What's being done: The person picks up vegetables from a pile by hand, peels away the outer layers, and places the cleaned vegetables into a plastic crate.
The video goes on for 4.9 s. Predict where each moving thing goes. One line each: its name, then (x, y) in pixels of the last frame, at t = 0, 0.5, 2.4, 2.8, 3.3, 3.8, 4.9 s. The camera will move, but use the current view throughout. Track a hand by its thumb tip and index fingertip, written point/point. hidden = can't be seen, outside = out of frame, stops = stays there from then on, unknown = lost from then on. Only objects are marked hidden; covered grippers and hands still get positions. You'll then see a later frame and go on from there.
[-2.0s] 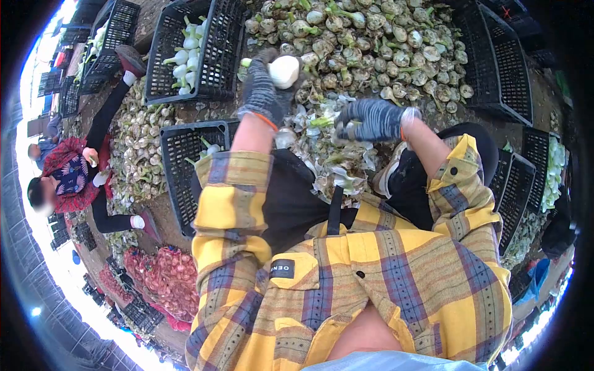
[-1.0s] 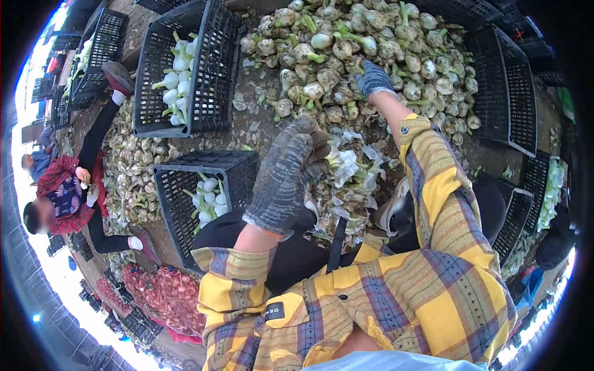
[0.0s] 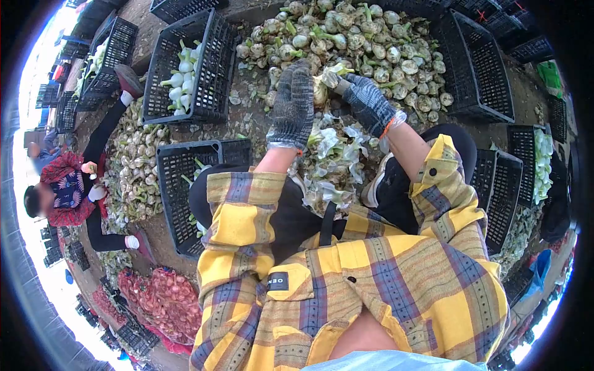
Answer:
white onion with green stem: (319, 91) (320, 92) (319, 94) (287, 87) (321, 105) (317, 99) (316, 100)
left hand: (303, 78)/(303, 68) (303, 77)/(306, 70) (314, 80)/(321, 83) (273, 73)/(286, 76) (308, 78)/(314, 82) (307, 77)/(307, 80) (308, 80)/(308, 79)
right hand: (330, 77)/(327, 91) (329, 86)/(331, 89) (346, 89)/(344, 81) (362, 83)/(355, 80) (334, 94)/(327, 101) (342, 93)/(339, 92) (335, 93)/(327, 89)

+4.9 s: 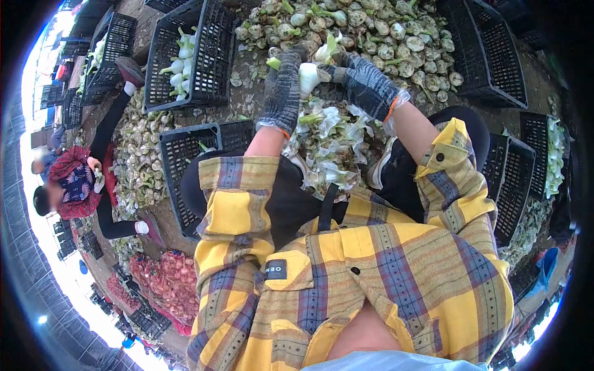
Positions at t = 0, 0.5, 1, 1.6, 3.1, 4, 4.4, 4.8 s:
white onion with green stem: (307, 78) (299, 77) (299, 80) (308, 83) (146, 85) hidden hidden hidden
white onion with green stem: hidden hidden hidden hidden hidden (296, 60) (310, 74) (317, 75)
left hand: (297, 57)/(300, 56) (277, 57)/(288, 56) (275, 54)/(288, 51) (291, 61)/(299, 58) (177, 75)/(202, 62) (270, 62)/(279, 60) (291, 62)/(297, 52) (302, 60)/(303, 51)
right hand: (326, 70)/(319, 66) (351, 56)/(354, 54) (316, 83)/(313, 80) (314, 82)/(307, 81) (315, 78)/(319, 68) (310, 35)/(304, 35) (326, 66)/(325, 69) (326, 68)/(329, 77)

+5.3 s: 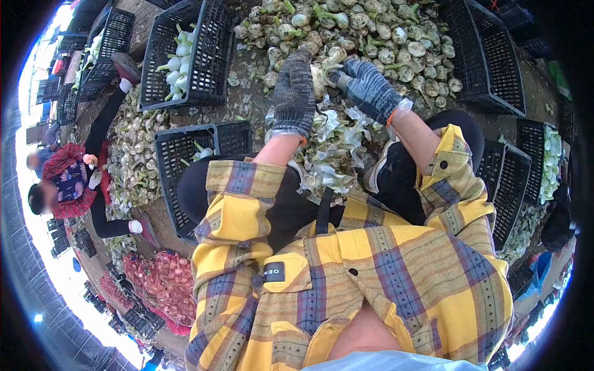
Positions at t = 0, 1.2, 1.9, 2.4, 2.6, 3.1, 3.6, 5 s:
white onion with green stem: (317, 81) (326, 75) (287, 68) (311, 86) (318, 93) (324, 89) (315, 88) (161, 161)
left hand: (302, 64)/(305, 57) (316, 69)/(308, 61) (265, 59)/(279, 55) (301, 56)/(307, 64) (310, 61)/(317, 65) (318, 68)/(310, 67) (307, 66)/(306, 61) (150, 140)/(150, 140)
right hand: (329, 76)/(329, 72) (347, 69)/(351, 57) (370, 49)/(361, 42) (327, 69)/(326, 78) (332, 84)/(325, 86) (339, 81)/(342, 74) (335, 86)/(327, 80) (341, 121)/(339, 109)

